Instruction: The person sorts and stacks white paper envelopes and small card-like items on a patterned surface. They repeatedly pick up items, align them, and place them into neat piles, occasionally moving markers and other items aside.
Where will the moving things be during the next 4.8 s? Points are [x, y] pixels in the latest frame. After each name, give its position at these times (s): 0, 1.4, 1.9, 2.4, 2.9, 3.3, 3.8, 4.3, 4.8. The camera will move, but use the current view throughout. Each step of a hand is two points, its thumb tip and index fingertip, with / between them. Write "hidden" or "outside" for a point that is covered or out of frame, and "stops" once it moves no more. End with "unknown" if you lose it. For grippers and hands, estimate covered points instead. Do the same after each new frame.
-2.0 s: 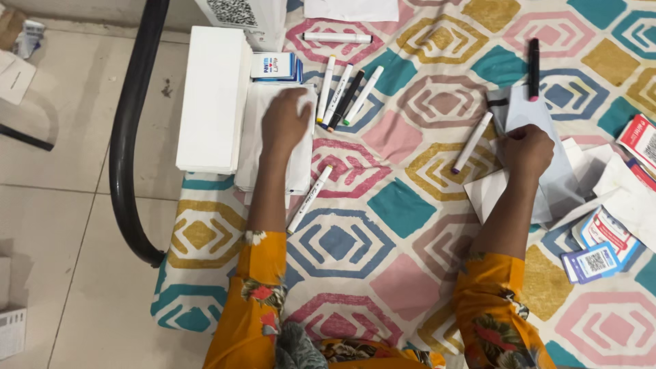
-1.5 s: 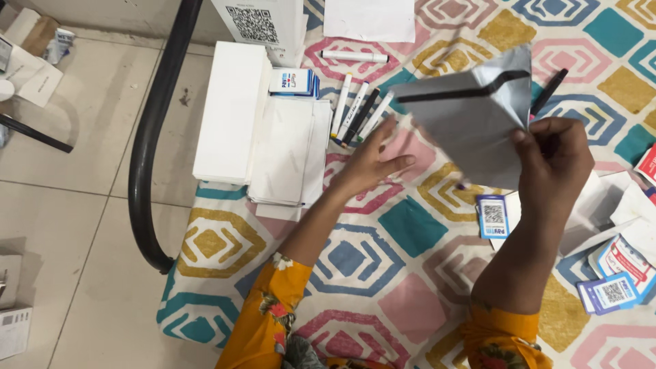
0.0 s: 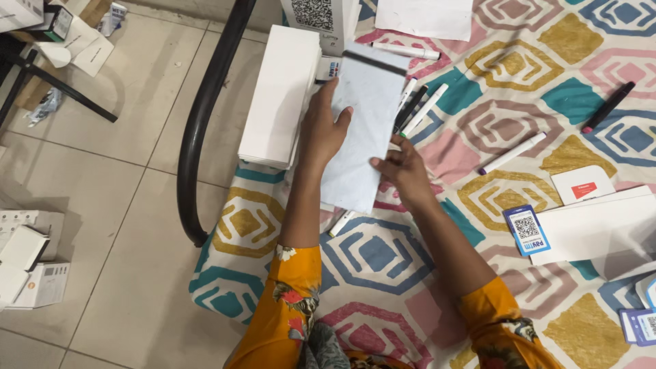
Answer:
grey-blue envelope with black strip: [364, 128] [323, 145] [326, 143] stops
white marker with pale yellow cap: [342, 221] [349, 210] [467, 143] [527, 133] [485, 133] [483, 127] [478, 121] [467, 128] [436, 120]
white marker with purple cap: [512, 153] [512, 153] [512, 153] [512, 153] [520, 137] [514, 126] [497, 118] [472, 122] [431, 117]
white marker with green cap: [424, 110] [424, 110] [424, 110] [424, 110] [437, 114] [426, 122] [434, 122] [431, 122] [405, 113]
black marker with peach cap: [410, 109] [410, 109] [410, 109] [410, 109] [431, 114] [422, 124] [452, 118] [447, 121] [415, 115]
left hand: [349, 108]/[333, 76] [345, 140]/[341, 126] [346, 137]/[338, 122] [410, 122]/[403, 107] [418, 118]/[411, 111] [413, 131]/[411, 124] [453, 129]/[460, 102] [445, 145]/[444, 138] [418, 118]/[420, 105]
right hand: [374, 162]/[384, 140] [368, 206]/[360, 192] [481, 155]/[482, 144] [505, 140]/[523, 141] [470, 147]/[482, 139] [458, 141]/[459, 122] [445, 136]/[444, 121] [431, 150]/[427, 143] [404, 143]/[402, 138]

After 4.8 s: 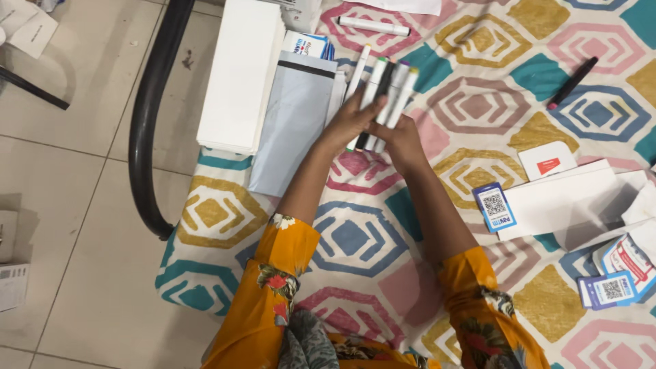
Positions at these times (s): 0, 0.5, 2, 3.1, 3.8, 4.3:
white marker with pale yellow cap: [400, 106] [320, 94] [299, 95] stops
white marker with purple cap: [390, 103] [310, 96] [287, 93] stops
white marker with green cap: [369, 97] hidden [258, 77] stops
black marker with peach cap: [379, 99] hidden [279, 91] stops
white marker with blue cap: [368, 84] [368, 84] [368, 84] [374, 70] [353, 52] [346, 60]
white marker with yellow cap: [358, 72] [358, 72] [358, 72] [366, 65] [369, 56] [356, 61]
black marker with pink cap: [572, 83] [572, 83] [572, 83] [587, 68] [357, 19] [379, 30]
white marker with black cap: [373, 26] [373, 26] [373, 26] [373, 26] [349, 23] [383, 26]
left hand: [381, 103]/[386, 89] [308, 92]/[302, 60] [296, 146]/[284, 143] [361, 96]/[357, 79] [362, 79]/[343, 60] [357, 78]/[352, 71]
right hand: [370, 129]/[369, 123] [311, 111]/[308, 110] [301, 103]/[308, 70] [576, 66]/[587, 56] [373, 31]/[370, 13] [382, 53]/[392, 41]

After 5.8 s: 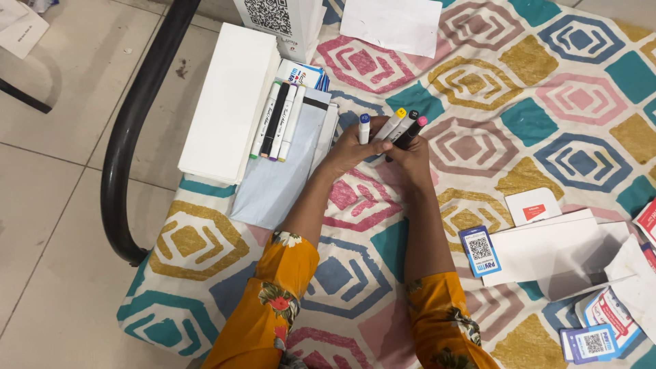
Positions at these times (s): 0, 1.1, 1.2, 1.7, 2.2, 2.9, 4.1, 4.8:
white marker with blue cap: [364, 129] [291, 99] [291, 96] [278, 86] [275, 91] [276, 89] [269, 114] [269, 114]
white marker with yellow cap: [390, 125] [301, 105] [302, 103] [296, 101] [287, 93] [288, 90] [279, 118] [279, 118]
black marker with pink cap: [408, 135] [311, 139] [308, 130] [306, 122] [307, 121] [310, 118] hidden [305, 130]
white marker with black cap: [402, 127] [307, 115] [306, 112] [302, 111] [299, 107] [301, 106] [295, 124] [295, 124]
red and white Airtel QR card: [533, 207] [533, 207] [533, 207] [533, 207] [533, 207] [533, 207] [533, 207] [475, 179]
crumpled white paper: [615, 272] [615, 272] [615, 272] [615, 272] [615, 272] [615, 272] [621, 281] [472, 226]
stack of red and blue QR cards: [610, 316] [610, 316] [610, 316] [610, 316] [610, 316] [610, 316] [610, 316] [492, 221]
small blue Paytm QR card: [480, 251] [480, 251] [480, 251] [480, 251] [480, 251] [480, 251] [480, 251] [396, 178]
long white envelopes: [541, 249] [541, 249] [541, 249] [541, 249] [541, 249] [541, 249] [541, 249] [422, 185]
left hand: [390, 146]/[397, 126] [286, 121]/[271, 104] [282, 117]/[275, 104] [282, 113]/[277, 97] [283, 112]/[282, 96] [290, 115]/[291, 94] [331, 122]/[340, 99] [424, 219]/[424, 186]
right hand: [385, 144]/[385, 140] [307, 149]/[328, 125] [306, 152]/[325, 122] [305, 141]/[316, 118] [301, 154]/[314, 116] [296, 169]/[313, 118] [611, 260]/[643, 257] [437, 238]/[459, 205]

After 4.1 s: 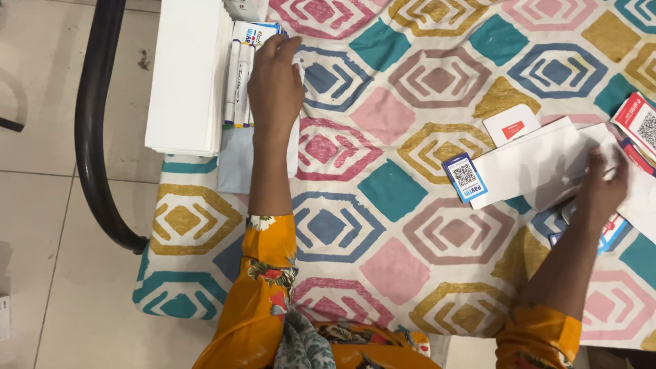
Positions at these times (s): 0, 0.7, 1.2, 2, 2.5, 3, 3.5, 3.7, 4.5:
red and white Airtel QR card: [511, 125] [451, 100] [442, 94] [426, 111] [387, 68] [351, 32] outside outside outside
crumpled white paper: [605, 169] [454, 147] [425, 132] [429, 122] [436, 69] [410, 100] stops
stack of red and blue QR cards: [607, 228] [476, 139] [412, 155] stops
small blue Paytm QR card: [464, 177] [375, 119] [366, 102] [348, 89] stops
long white envelopes: [528, 164] [400, 118] [370, 130] stops
left hand: [293, 66]/[296, 39] [407, 150]/[402, 119] [368, 101]/[372, 90] [359, 93]/[362, 90] [371, 95]/[390, 99] [317, 60]/[328, 43] [292, 9]/outside outside [281, 2]/outside
right hand: [594, 150]/[624, 141] [421, 164]/[438, 128] [419, 122]/[421, 114] [459, 91]/[444, 85] [458, 79]/[457, 58] [400, 108]/[388, 86] [348, 29]/[349, 18] outside outside

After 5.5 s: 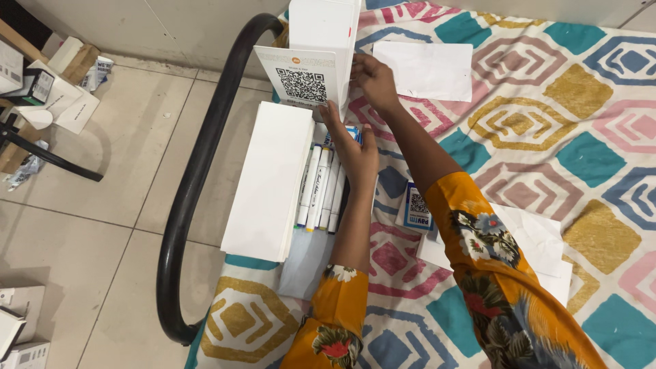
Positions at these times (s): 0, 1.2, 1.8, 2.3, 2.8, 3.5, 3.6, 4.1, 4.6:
grey-blue envelope with black strip: [305, 254] [305, 254] [305, 254] [305, 254] [305, 254] [325, 261] [325, 260] [328, 266] [300, 254]
white paper sheet: [423, 71] [421, 120] [403, 264] [409, 295] [397, 273] [376, 258] [376, 260] [388, 292] [453, 341]
crumpled white paper: [523, 236] [523, 236] [523, 236] [523, 236] [523, 236] [523, 236] [523, 236] [523, 236] [554, 324]
left hand: [366, 127]/[329, 101] [361, 127]/[326, 105] [335, 207]/[335, 178] [357, 225]/[349, 177] [357, 224]/[350, 176] [356, 218]/[344, 175] [355, 220]/[344, 175] [359, 225]/[349, 178] [362, 226]/[361, 183]
right hand: [359, 78]/[348, 57] [419, 144]/[412, 136] [413, 266]/[404, 258] [410, 294]/[392, 283] [354, 259]/[357, 223] [326, 245]/[326, 209] [320, 245]/[319, 208] [346, 261]/[343, 246] [427, 254]/[459, 221]

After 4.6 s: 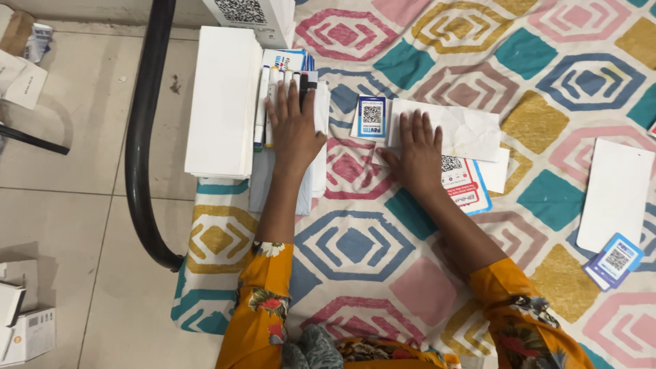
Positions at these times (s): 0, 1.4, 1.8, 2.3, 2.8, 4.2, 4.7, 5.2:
crumpled white paper: [447, 130] [385, 128] [369, 141] [359, 174] [365, 127] [379, 141] [352, 129] [323, 124]
stack of red and blue QR cards: [461, 182] [447, 170] [448, 162] [396, 116] [368, 122] [380, 136] [353, 125] [324, 118]
left hand: [320, 134]/[311, 91] [351, 136]/[346, 103] [344, 135]/[352, 108] [351, 125]/[358, 116] [352, 117]/[355, 105] [315, 129]/[308, 93] stops
right hand: [382, 151]/[404, 113] [418, 149]/[425, 120] [445, 144]/[464, 110] [403, 143]/[397, 143] [390, 156]/[378, 144] [393, 143]/[404, 115] [367, 133]/[383, 94] [325, 134]/[339, 97]

